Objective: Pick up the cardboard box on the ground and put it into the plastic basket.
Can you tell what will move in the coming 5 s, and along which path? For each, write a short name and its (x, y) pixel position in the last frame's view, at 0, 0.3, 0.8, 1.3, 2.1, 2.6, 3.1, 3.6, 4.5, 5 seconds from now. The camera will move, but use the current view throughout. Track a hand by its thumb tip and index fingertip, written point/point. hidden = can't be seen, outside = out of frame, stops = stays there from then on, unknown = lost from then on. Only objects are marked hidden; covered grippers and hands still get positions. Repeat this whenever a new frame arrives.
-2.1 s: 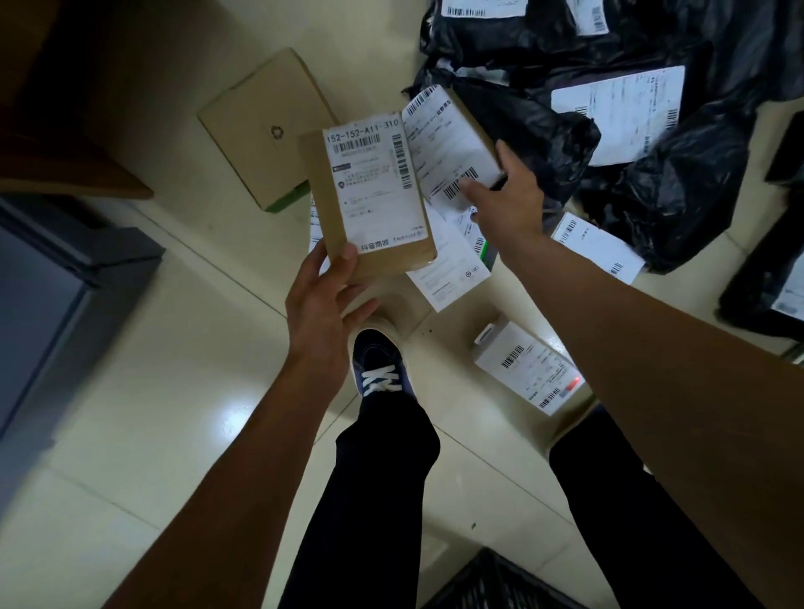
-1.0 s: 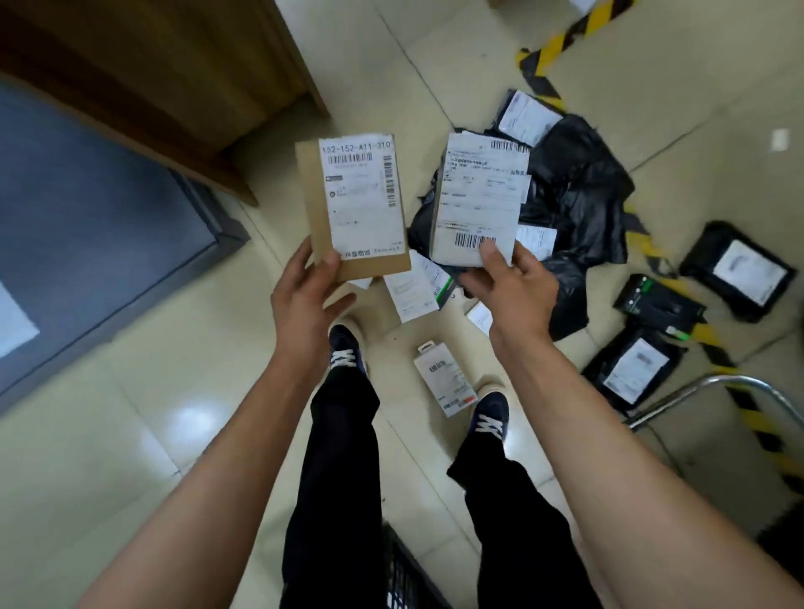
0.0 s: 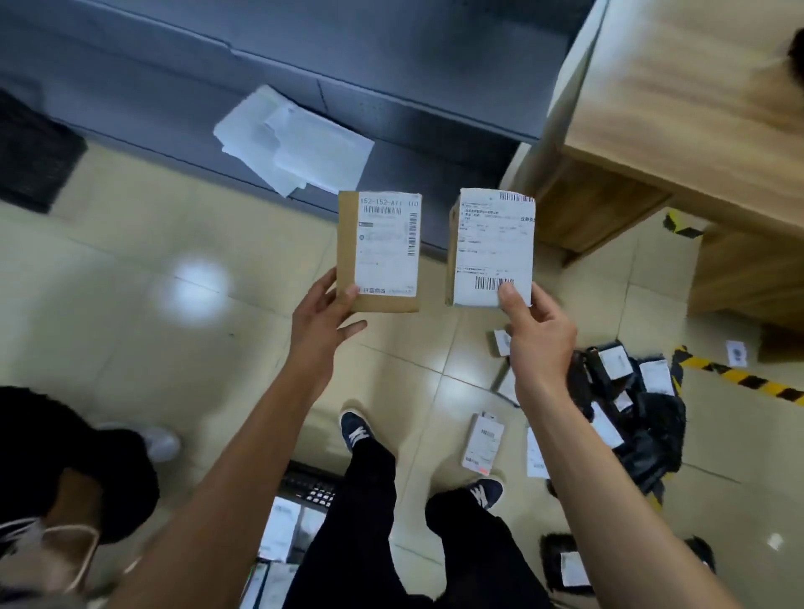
flat brown cardboard box with label 152-152-A11-310: (379, 251) (198, 200) (4, 105) outside outside outside outside outside outside outside
small cardboard box with top covered by a white label: (494, 247) (286, 162) (68, 19) outside outside outside outside outside outside outside
left hand: (356, 288)/(345, 267) (177, 241)/(176, 228) outside/(2, 156) outside outside outside outside outside outside outside
right hand: (507, 281)/(512, 270) (311, 202)/(309, 189) (114, 60)/(107, 38) outside outside outside outside outside outside outside

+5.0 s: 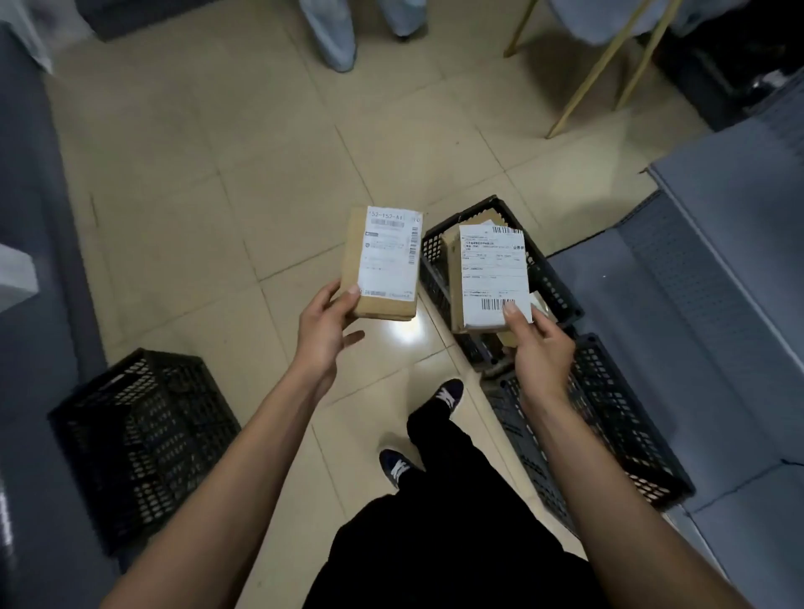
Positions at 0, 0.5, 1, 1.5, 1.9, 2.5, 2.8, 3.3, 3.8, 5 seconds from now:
flat brown cardboard box with label 152-152-A11-310: (383, 262) (501, 149) (541, 160) (539, 193) (561, 213) (553, 202) (529, 235) (518, 258) (514, 270) (511, 267)
small cardboard box with top covered by a white label: (491, 278) (579, 200) (589, 239) (534, 278) (535, 293) (489, 250) (466, 261) (472, 284) (477, 294) (472, 303)
left hand: (356, 289)/(354, 279) (468, 160)/(468, 159) (514, 154)/(505, 158) (520, 172)/(519, 178) (545, 190)/(552, 194) (554, 179)/(554, 186) (533, 211)/(536, 219) (522, 236)/(526, 244) (518, 249)/(523, 258) (516, 247)/(514, 256)
right hand: (509, 309)/(515, 298) (586, 227)/(586, 225) (585, 257)/(590, 265) (513, 285)/(509, 293) (510, 295)/(507, 306) (470, 237)/(468, 250) (452, 248)/(448, 259) (459, 271)/(459, 279) (464, 283)/(464, 286) (453, 291)/(455, 297)

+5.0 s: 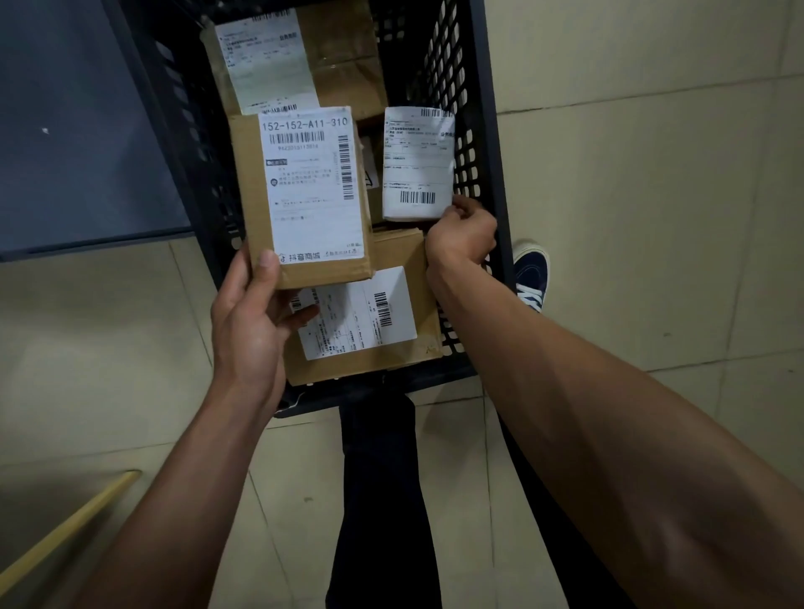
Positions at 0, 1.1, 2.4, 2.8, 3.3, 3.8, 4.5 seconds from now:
flat brown cardboard box with label 152-152-A11-310: (301, 197) (312, 212) (288, 218) (283, 217) (284, 216) (284, 216) (296, 212)
small cardboard box with top covered by a white label: (418, 163) (406, 162) (378, 164) (372, 165) (374, 163) (385, 158) (413, 145)
left hand: (266, 254)/(279, 231) (278, 261)/(281, 240) (260, 269)/(262, 247) (255, 266)/(257, 245) (255, 264)/(257, 243) (255, 266)/(259, 243) (264, 259)/(266, 239)
right hand: (455, 211)/(452, 195) (410, 196)/(439, 187) (384, 195)/(421, 168) (380, 197)/(399, 179) (371, 198)/(404, 121) (364, 208)/(406, 117) (399, 197)/(439, 120)

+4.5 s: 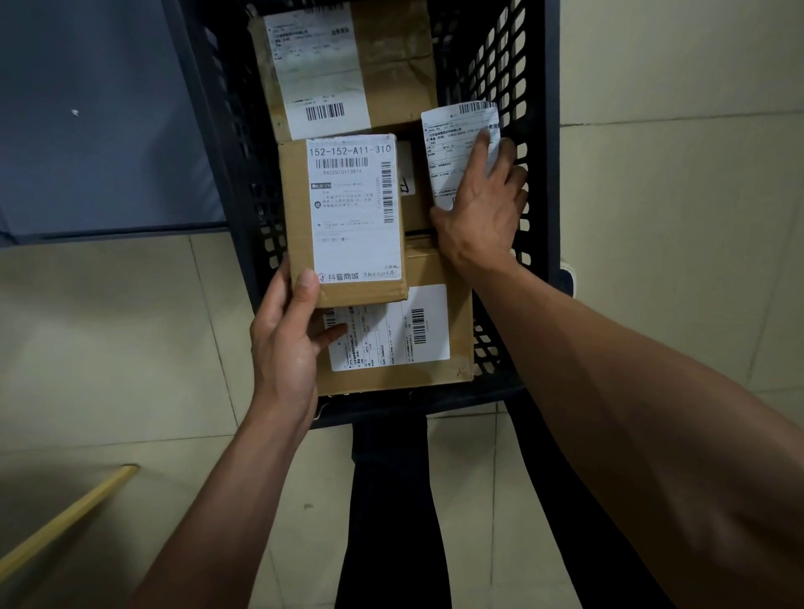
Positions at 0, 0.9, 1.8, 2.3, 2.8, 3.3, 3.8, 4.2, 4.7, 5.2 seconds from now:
flat brown cardboard box with label 152-152-A11-310: (343, 220) (337, 215) (342, 216) (355, 208) (354, 211) (354, 211) (361, 212) (357, 216) (349, 216) (434, 171)
small cardboard box with top covered by a white label: (460, 156) (459, 154) (465, 159) (466, 178) (462, 174) (460, 175) (460, 174) (457, 167) (456, 168) (501, 163)
left hand: (308, 268)/(307, 246) (304, 270)/(307, 247) (311, 272)/(313, 248) (319, 264)/(324, 242) (321, 265)/(327, 243) (322, 266)/(324, 241) (327, 267)/(327, 242) (322, 270)/(323, 242) (316, 271)/(314, 246) (396, 225)/(381, 197)
right hand: (439, 208)/(490, 132) (440, 209)/(482, 128) (439, 212)/(490, 136) (456, 219)/(449, 155) (461, 209)/(454, 206) (469, 224)/(454, 225) (453, 225)/(450, 196) (455, 228)/(449, 204) (449, 209)/(446, 208) (509, 204)/(483, 193)

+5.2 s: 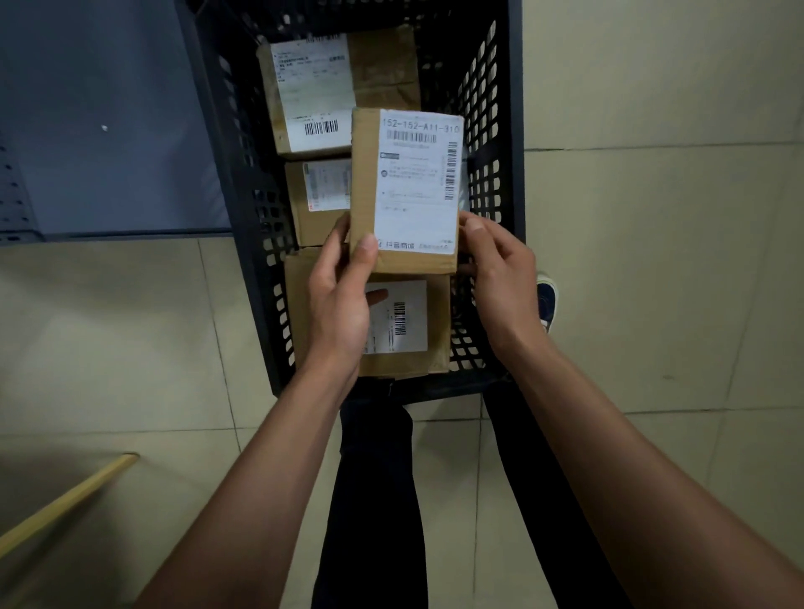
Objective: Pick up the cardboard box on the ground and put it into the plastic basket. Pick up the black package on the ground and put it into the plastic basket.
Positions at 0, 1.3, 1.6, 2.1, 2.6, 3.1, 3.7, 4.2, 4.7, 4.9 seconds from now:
flat brown cardboard box with label 152-152-A11-310: (406, 191) (438, 183) (436, 183) (438, 186) (442, 187) (433, 187) stops
left hand: (369, 235)/(360, 211) (422, 218)/(413, 208) (437, 228)/(404, 177) (442, 232)/(415, 203) (423, 236)/(419, 209) (419, 209)/(419, 203) (732, 132)/(612, 115) unknown
right hand: (469, 220)/(450, 210) (475, 215)/(474, 185) (469, 218)/(477, 182) (467, 248)/(480, 189) (470, 264)/(451, 213) (461, 252)/(453, 220) (767, 229)/(694, 158) unknown

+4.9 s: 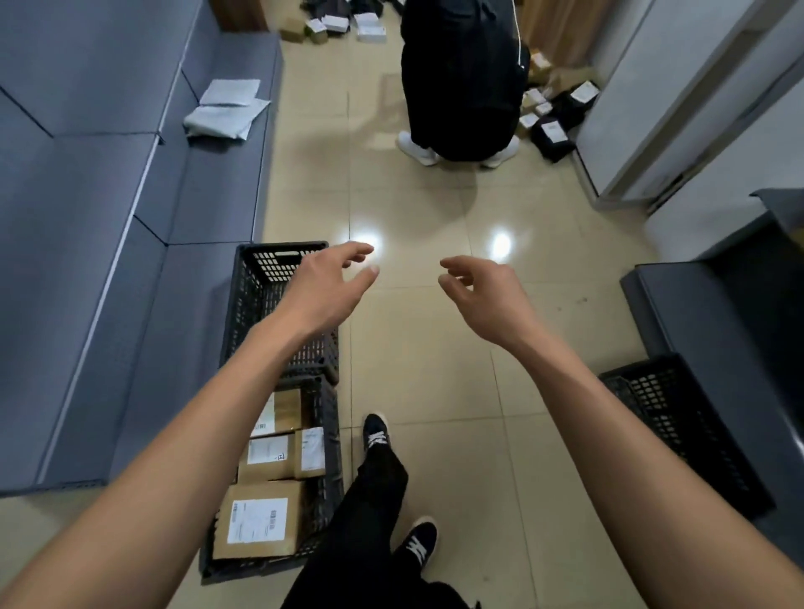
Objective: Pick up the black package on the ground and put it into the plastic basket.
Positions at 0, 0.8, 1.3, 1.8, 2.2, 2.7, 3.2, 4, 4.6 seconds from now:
left hand: (375, 264)/(373, 246) (342, 51)/(338, 43) outside outside outside outside outside outside outside
right hand: (443, 275)/(440, 263) (394, 38)/(394, 41) outside outside outside outside outside outside outside

